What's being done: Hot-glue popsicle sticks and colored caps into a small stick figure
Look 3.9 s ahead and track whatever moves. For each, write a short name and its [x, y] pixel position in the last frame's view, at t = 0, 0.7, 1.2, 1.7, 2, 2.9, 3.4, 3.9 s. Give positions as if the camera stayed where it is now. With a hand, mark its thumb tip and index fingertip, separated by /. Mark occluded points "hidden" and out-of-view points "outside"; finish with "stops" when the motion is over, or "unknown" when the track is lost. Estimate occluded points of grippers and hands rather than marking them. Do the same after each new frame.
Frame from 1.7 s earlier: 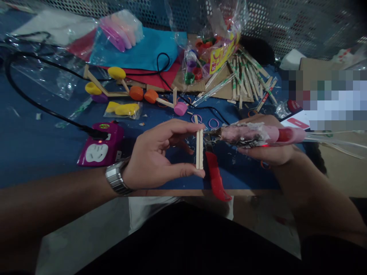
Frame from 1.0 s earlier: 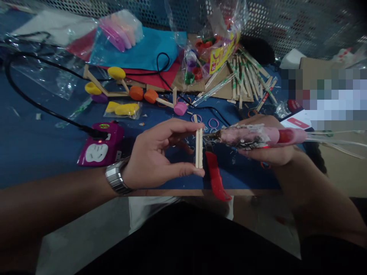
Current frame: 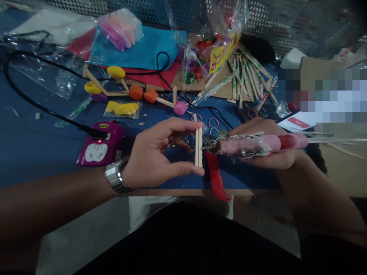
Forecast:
pink hot glue gun: [257, 144] [257, 150] [257, 150] [258, 155] [257, 149] [256, 133] [256, 128] [242, 127]
bundle of short wooden sticks: [199, 147] [199, 146] [199, 145] [199, 145] [198, 145] [199, 147] [198, 146] [198, 157]
left hand: [201, 180]/[205, 125] [199, 181]/[204, 124] [201, 178]/[204, 123] [198, 178]/[201, 123] [200, 176]/[203, 124] [201, 179]/[203, 124] [201, 179]/[202, 123] [198, 197]/[210, 136]
right hand: [241, 163]/[218, 155] [245, 167]/[223, 167] [246, 168]/[245, 171] [246, 168]/[247, 172] [246, 167]/[228, 169] [235, 150]/[222, 135] [233, 146]/[224, 130] [207, 163]/[219, 145]

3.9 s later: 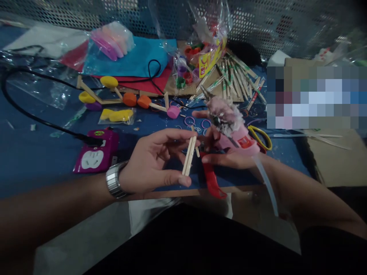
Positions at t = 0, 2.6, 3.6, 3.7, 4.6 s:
pink hot glue gun: [231, 126] hidden [221, 144] [221, 145] [224, 145]
bundle of short wooden sticks: [189, 157] [195, 149] stops
left hand: [191, 195]/[197, 136] [197, 174]/[201, 131] stops

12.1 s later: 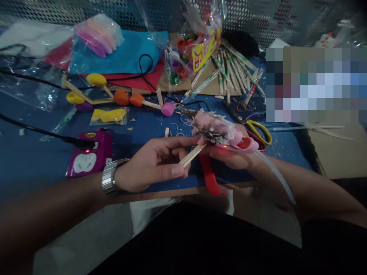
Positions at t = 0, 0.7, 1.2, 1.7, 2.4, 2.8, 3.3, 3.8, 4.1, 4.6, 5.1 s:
pink hot glue gun: [221, 132] [238, 102] [236, 105] [234, 105] [234, 105] [234, 105] [233, 105] [232, 107] [221, 117] [207, 119] [215, 120]
bundle of short wooden sticks: [192, 155] [209, 113] [209, 117] [208, 117] [208, 117] [209, 117] [208, 117] [205, 120] [194, 134] [179, 133] [185, 142]
left hand: [189, 175]/[207, 144] [183, 140]/[179, 139] [180, 146]/[172, 145] [180, 146]/[179, 141] [180, 148]/[175, 145] [182, 149]/[181, 138] [181, 149]/[183, 147] [181, 134]/[184, 150] [188, 143]/[187, 131] [185, 137]/[180, 135] [183, 137]/[182, 149]
right hand: [196, 150]/[199, 146] [210, 118]/[219, 115] [208, 120]/[217, 122] [207, 122]/[217, 119] [206, 122]/[217, 118] [207, 123]/[217, 117] [206, 123]/[217, 117] [206, 122]/[214, 121] [198, 134]/[203, 133] [183, 146]/[192, 133] [191, 141]/[192, 134]

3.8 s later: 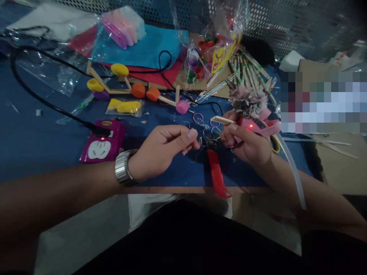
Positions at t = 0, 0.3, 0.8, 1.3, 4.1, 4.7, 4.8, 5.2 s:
pink hot glue gun: [253, 112] [239, 120] [227, 121] [233, 122] [220, 133] [217, 134] stops
bundle of short wooden sticks: [223, 121] [210, 133] [197, 131] [201, 140] [201, 146] stops
left hand: [199, 132]/[199, 148] [205, 142]/[203, 130] [204, 135]/[196, 133] [206, 135]/[197, 146] [217, 152]/[199, 158] [218, 158]/[199, 160] stops
right hand: [226, 123]/[230, 123] [216, 134]/[217, 134] [200, 143]/[207, 133] [207, 140]/[206, 133] [196, 168]/[197, 134] [197, 173]/[202, 146] [197, 173]/[204, 147] [198, 172]/[199, 143]

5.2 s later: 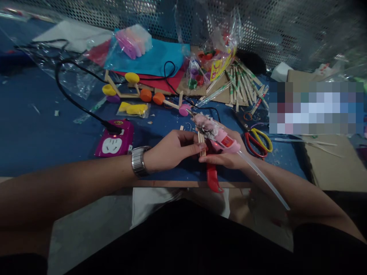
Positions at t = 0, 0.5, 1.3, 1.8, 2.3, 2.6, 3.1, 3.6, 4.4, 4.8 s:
pink hot glue gun: [215, 133] [232, 120] [232, 121] [231, 119] [229, 121] [229, 120] [240, 111] [241, 109] [237, 112] [237, 112]
bundle of short wooden sticks: [202, 144] [197, 135] [206, 139] [206, 137] [205, 137] [205, 136] [218, 130] [221, 129] [217, 132] [212, 132]
stick piece with orange and pink caps: [171, 104] [171, 104] [171, 104] [172, 104] [177, 107] [181, 110] [190, 130] [198, 136] [203, 151] [199, 156]
left hand: [215, 153]/[201, 156] [205, 135]/[200, 138] [202, 135]/[200, 123] [192, 128]/[191, 107] [197, 130]/[197, 111] [199, 131]/[201, 108] [198, 133]/[196, 125] [197, 141]/[194, 133] [207, 168]/[204, 153] [202, 151]/[204, 149]
right hand: [199, 165]/[200, 141] [220, 129]/[210, 137] [210, 132]/[208, 127] [210, 131]/[207, 120] [209, 130]/[205, 124] [209, 130]/[207, 122] [221, 121]/[219, 114] [223, 118]/[221, 116] [216, 122]/[214, 119] [217, 123]/[218, 121]

